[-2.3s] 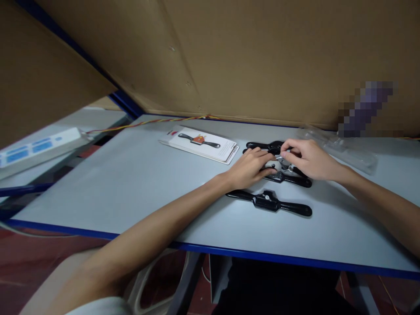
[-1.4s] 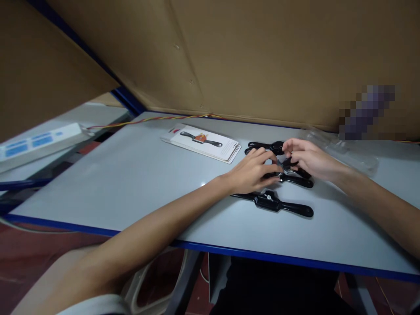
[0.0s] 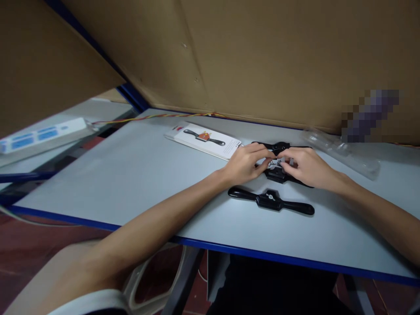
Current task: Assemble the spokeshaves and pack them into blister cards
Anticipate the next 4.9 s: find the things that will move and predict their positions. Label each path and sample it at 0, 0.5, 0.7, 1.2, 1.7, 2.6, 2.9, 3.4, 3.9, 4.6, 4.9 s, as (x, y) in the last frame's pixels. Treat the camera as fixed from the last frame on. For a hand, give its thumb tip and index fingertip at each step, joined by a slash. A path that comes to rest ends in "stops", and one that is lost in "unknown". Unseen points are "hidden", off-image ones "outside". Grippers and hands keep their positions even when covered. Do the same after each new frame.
small silver thumbscrew: (276, 163) (270, 164) (273, 160) (283, 150) (275, 170) (278, 172) (276, 171) (276, 169) (275, 169) (274, 169) hidden
left hand: (269, 158)/(274, 161) (274, 179)/(273, 168) (271, 185)/(274, 172) (275, 181)/(278, 168) (270, 173)/(276, 168) (271, 173)/(278, 167) (272, 173)/(273, 171) (270, 175)/(278, 168) (272, 179)/(272, 172) (270, 177)/(278, 166) (270, 177)/(276, 167)
right hand: (282, 163)/(276, 162) (276, 161)/(277, 166) (273, 163)/(274, 168) (286, 148)/(286, 154) (280, 169)/(281, 175) (277, 174)/(286, 180) (273, 174)/(277, 168) (271, 172)/(280, 175) (276, 168)/(278, 171) (279, 174)/(283, 178) (276, 174)/(275, 172)

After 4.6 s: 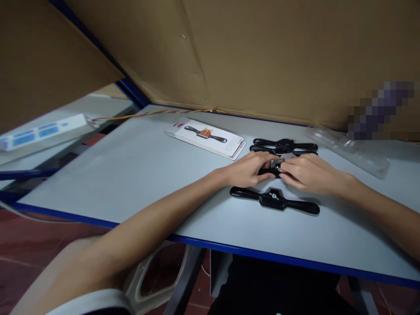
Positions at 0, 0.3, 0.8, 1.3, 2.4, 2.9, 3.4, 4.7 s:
black spokeshave body: (276, 171) (275, 171) (276, 172) (276, 173) (275, 174) (276, 174) (276, 174) (279, 182)
small silver thumbscrew: (278, 167) hidden hidden hidden hidden hidden hidden (282, 178)
left hand: (273, 175)/(281, 164) (273, 176)/(279, 165) (274, 176)/(280, 165) (273, 177)/(277, 167) (275, 177)/(270, 173) (274, 178)/(278, 170) (275, 177)/(283, 165) (276, 173)/(285, 179)
right hand: (282, 172)/(287, 176) (280, 172)/(278, 170) (283, 166)/(281, 167) (284, 167)/(283, 168) (283, 164)/(281, 167) (287, 166)/(283, 169) (286, 171)/(287, 174) (291, 158)/(295, 161)

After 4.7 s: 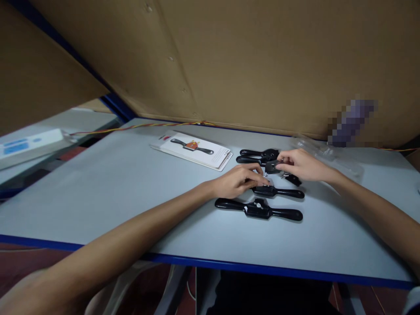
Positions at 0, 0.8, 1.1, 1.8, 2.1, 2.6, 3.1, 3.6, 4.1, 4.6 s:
slotted steel blade: (272, 167) (270, 156) (271, 162) (271, 152) (272, 148) (268, 155) stops
black cap iron: (293, 179) (293, 179) (293, 179) (293, 179) (293, 179) (293, 179) (293, 179) (295, 183) (270, 159) (268, 161)
small silver thumbscrew: hidden hidden hidden (265, 176) (262, 167) (256, 151) (257, 148) (257, 145) (258, 143) (263, 149)
left hand: (261, 182)/(270, 187) (258, 181)/(266, 190) (257, 182)/(263, 191) (259, 173)/(270, 176) (258, 174)/(263, 178) (256, 152)/(256, 153) (256, 141)/(258, 139) (263, 155)/(268, 149) (257, 144)/(259, 141) (264, 154)/(267, 153)
right hand: (276, 167)/(280, 169) (275, 157)/(276, 162) (278, 164)/(279, 170) (272, 148)/(277, 150) (276, 149)/(276, 143) (278, 152)/(274, 157) (273, 159)/(263, 151) (298, 188)/(298, 182) (272, 159)/(263, 154) (262, 157)/(262, 156)

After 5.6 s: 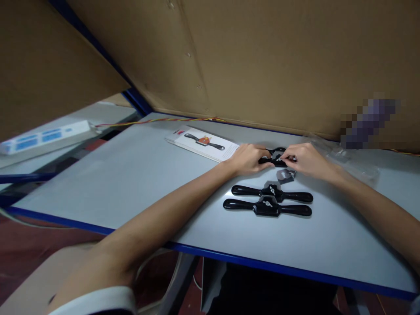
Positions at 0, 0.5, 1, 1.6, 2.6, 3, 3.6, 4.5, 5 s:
left hand: (273, 165)/(269, 160) (273, 165)/(269, 161) (273, 164)/(269, 161) (272, 163)/(278, 152) stops
right hand: (285, 159)/(279, 162) (280, 159)/(274, 159) (282, 156)/(281, 162) (277, 161)/(278, 158) (279, 156)/(282, 161) (279, 155)/(281, 162) (285, 162)/(289, 168) (277, 155)/(281, 164) (280, 155)/(282, 159)

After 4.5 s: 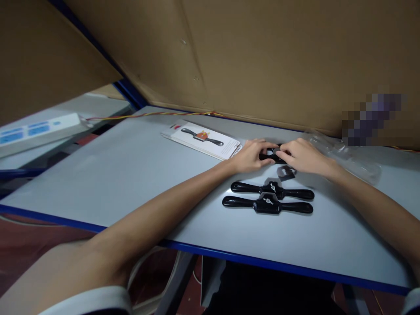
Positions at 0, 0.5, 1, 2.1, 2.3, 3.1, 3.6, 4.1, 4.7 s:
right hand: (278, 152)/(281, 161) (280, 151)/(282, 156) (286, 156)/(288, 161) (278, 150)/(282, 159) (280, 150)/(285, 162) (286, 156)/(281, 159) (282, 155)/(274, 156) (281, 156)/(284, 161) (289, 162)/(282, 162)

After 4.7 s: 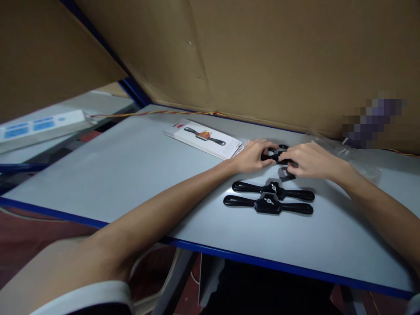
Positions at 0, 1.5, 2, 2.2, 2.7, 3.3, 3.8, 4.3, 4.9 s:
black spokeshave body: (278, 157) (278, 158) (279, 157) (280, 157) (277, 157) (274, 158) (270, 163) stops
slotted steel blade: (286, 174) (286, 174) (286, 174) (286, 174) (286, 174) (286, 174) (285, 173) (285, 172) (275, 137)
black cap iron: (278, 157) (279, 159) (281, 157) (281, 157) (278, 158) (275, 158) hidden hidden (267, 162)
small silver thumbscrew: hidden hidden (282, 155) (282, 155) (279, 156) (274, 157) hidden hidden (267, 160)
small silver thumbscrew: (295, 171) (295, 171) (295, 171) (295, 171) (295, 171) (293, 171) (303, 147) (302, 146) hidden
left hand: (275, 161)/(278, 150) (275, 162)/(275, 154) (276, 162)/(274, 155) (275, 162)/(273, 155) (274, 162)/(278, 149) (267, 164)/(270, 151) (279, 175)/(283, 168) (283, 183)/(285, 171) (280, 150)/(277, 141)
right hand: (290, 163)/(283, 163) (289, 157)/(281, 157) (286, 159)/(281, 154) (286, 159)/(278, 150) (284, 158)/(283, 155) (292, 173)/(292, 167) (303, 152)/(302, 149) (301, 140)/(304, 137) (288, 155)/(281, 150)

